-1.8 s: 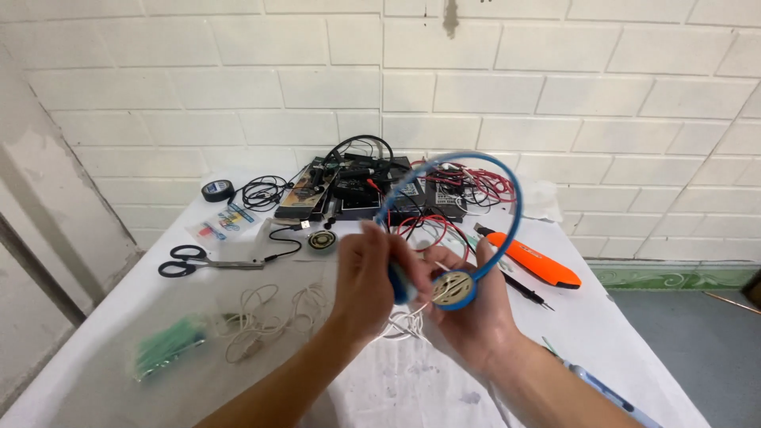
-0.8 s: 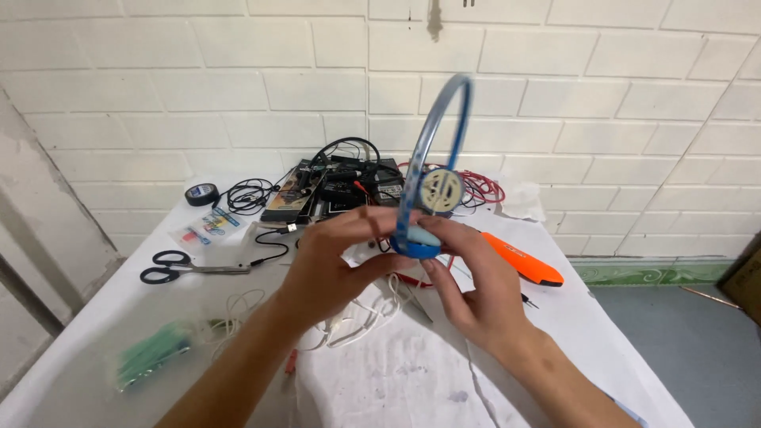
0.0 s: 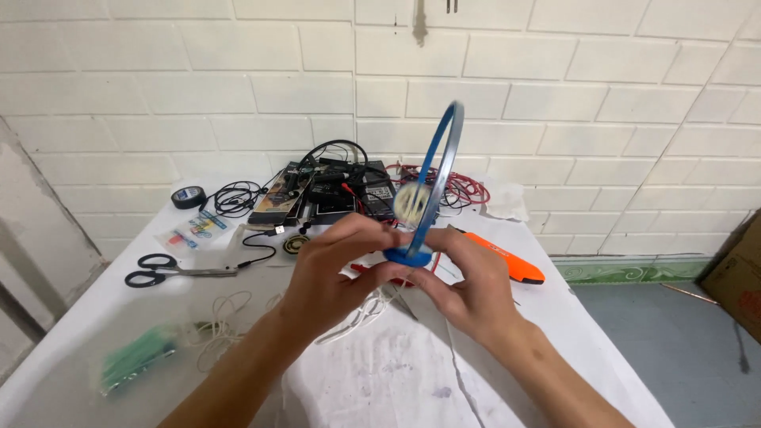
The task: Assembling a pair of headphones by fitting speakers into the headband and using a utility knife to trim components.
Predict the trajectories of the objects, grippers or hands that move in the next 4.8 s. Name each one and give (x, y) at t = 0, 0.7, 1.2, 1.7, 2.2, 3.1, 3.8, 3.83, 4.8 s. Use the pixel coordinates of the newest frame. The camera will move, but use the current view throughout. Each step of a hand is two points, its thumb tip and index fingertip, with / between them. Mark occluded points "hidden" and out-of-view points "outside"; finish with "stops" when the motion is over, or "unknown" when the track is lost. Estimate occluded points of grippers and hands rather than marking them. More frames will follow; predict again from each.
blue headphones with white cable: (430, 188) (433, 192) (444, 209) (402, 189) (426, 244) (416, 259) (387, 221) (384, 219) (395, 200)
left hand: (402, 268)/(403, 239) (399, 262)/(405, 235) (417, 255)/(407, 207) (367, 229)/(368, 233) (409, 305)/(403, 264) (337, 201)/(388, 287) (267, 194)/(318, 251) (266, 196)/(318, 248) (367, 235)/(343, 222)
right hand: (406, 268)/(413, 237) (398, 265)/(411, 240) (409, 257)/(427, 237) (411, 289)/(443, 261) (519, 208)/(504, 254) (488, 227)/(491, 267) (388, 277)/(383, 240) (385, 286)/(380, 240) (395, 261)/(388, 252)

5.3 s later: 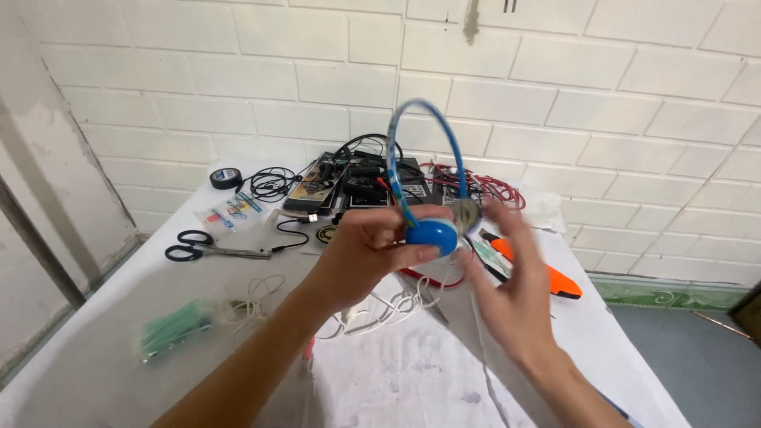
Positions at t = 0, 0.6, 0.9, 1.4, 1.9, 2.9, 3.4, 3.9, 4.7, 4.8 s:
blue headphones with white cable: (430, 188) (453, 204) (471, 212) (450, 249) (410, 257) (434, 234) (452, 208) (474, 239) (451, 179) (445, 168)
left hand: (438, 257)/(442, 233) (457, 259)/(446, 223) (447, 262)/(437, 240) (414, 244)/(400, 247) (387, 200)/(383, 242) (398, 216)/(411, 215) (415, 220)/(411, 228) (423, 258)/(417, 255) (385, 251)/(408, 223) (370, 244)/(388, 210)
right hand: (460, 249)/(488, 200) (438, 267)/(466, 243) (428, 278)/(430, 238) (532, 230)/(509, 218) (474, 263)/(469, 240) (503, 243)/(503, 214) (420, 283)/(423, 257) (431, 295)/(444, 290) (480, 249)/(455, 254) (478, 239)/(470, 205)

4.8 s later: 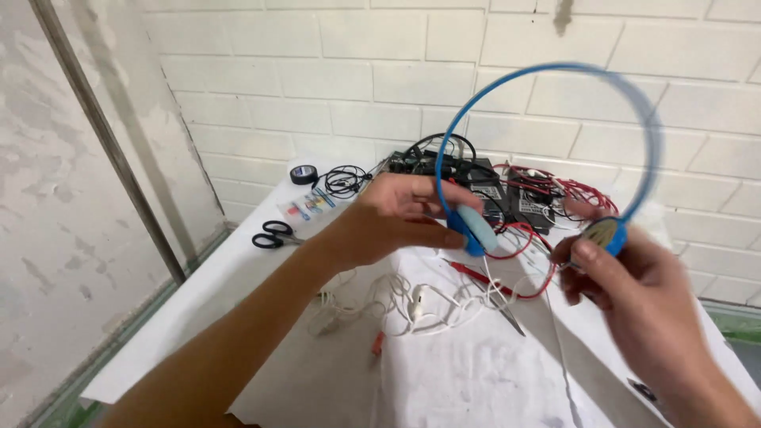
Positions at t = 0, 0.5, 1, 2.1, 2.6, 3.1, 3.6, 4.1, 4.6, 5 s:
blue headphones with white cable: (545, 166) (503, 328) (473, 386) (481, 382) stops
round speaker with pale blue foam pad: (403, 233) (399, 233) (401, 222) (440, 226) (458, 235) (472, 239) (459, 245) (445, 250) (450, 255) (449, 257)
light blue utility knife: (658, 407) (658, 407) (658, 407) (610, 258) (564, 265) (516, 272) (516, 284) (515, 290) (515, 295) (518, 303)
left hand: (459, 243)/(478, 209) (413, 246)/(407, 217) (411, 244)/(421, 199) (429, 211)/(456, 198) (449, 217)/(473, 209) (459, 232)/(482, 210) (479, 257)/(495, 240) (475, 259)/(478, 257) (477, 280)/(487, 256) (477, 275)/(480, 264)
right hand: (579, 246)/(567, 208) (542, 381)/(557, 340) outside/(519, 391) (592, 264)/(590, 214) (501, 277)/(478, 239) (512, 284)/(518, 232) (501, 296)/(508, 253) (503, 301)/(512, 257) (503, 299)/(495, 269) (505, 298)/(489, 272)

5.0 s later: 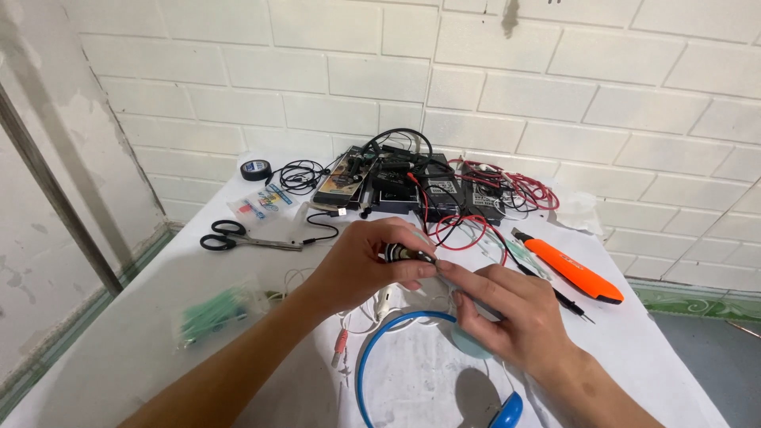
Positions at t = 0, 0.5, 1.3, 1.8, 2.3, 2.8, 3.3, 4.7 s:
round speaker with pale blue foam pad: (405, 254) (420, 249) (420, 260) (420, 260) (419, 257) (409, 253) (414, 241) (421, 242)
light blue utility knife: (471, 297) (471, 298) (477, 310) (469, 318) (467, 308) (473, 311) (480, 295) (487, 307)
left hand: (433, 271)/(435, 259) (431, 276)/(447, 215) (430, 292)/(439, 235) (428, 291)/(438, 237) (428, 288)/(439, 231) (417, 285)/(428, 231) (425, 271)/(433, 217) (410, 237)/(435, 217)
right hand: (459, 291)/(444, 267) (461, 287)/(445, 262) (458, 300)/(432, 275) (455, 300)/(426, 269) (458, 288)/(430, 258) (459, 298)/(429, 271) (470, 278)/(445, 247) (464, 289)/(440, 258)

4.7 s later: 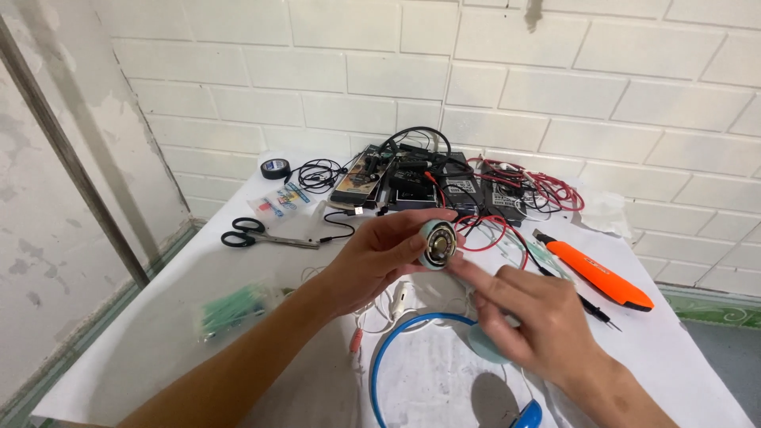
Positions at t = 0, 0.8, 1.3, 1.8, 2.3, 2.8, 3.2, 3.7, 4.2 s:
round speaker with pale blue foam pad: (436, 244) (440, 236) (428, 221) (438, 227) (443, 244) (438, 252) (446, 240) (448, 240) (432, 227)
light blue utility knife: (504, 314) (499, 300) (496, 306) (512, 296) (509, 291) (504, 298) (515, 288) (506, 300) (499, 300)
left hand: (425, 239)/(451, 218) (433, 249)/(445, 199) (412, 219)/(429, 182) (423, 229)/(442, 195) (433, 238)/(449, 211) (429, 236)/(443, 213) (434, 243)/(451, 209) (437, 243)/(456, 206) (417, 223)/(440, 195)
right hand: (481, 293)/(456, 261) (483, 285)/(460, 237) (480, 290)/(453, 251) (494, 277)/(471, 237) (490, 273)/(467, 237) (485, 283)/(458, 249) (494, 270)/(475, 235) (480, 280)/(461, 239) (479, 284)/(454, 248)

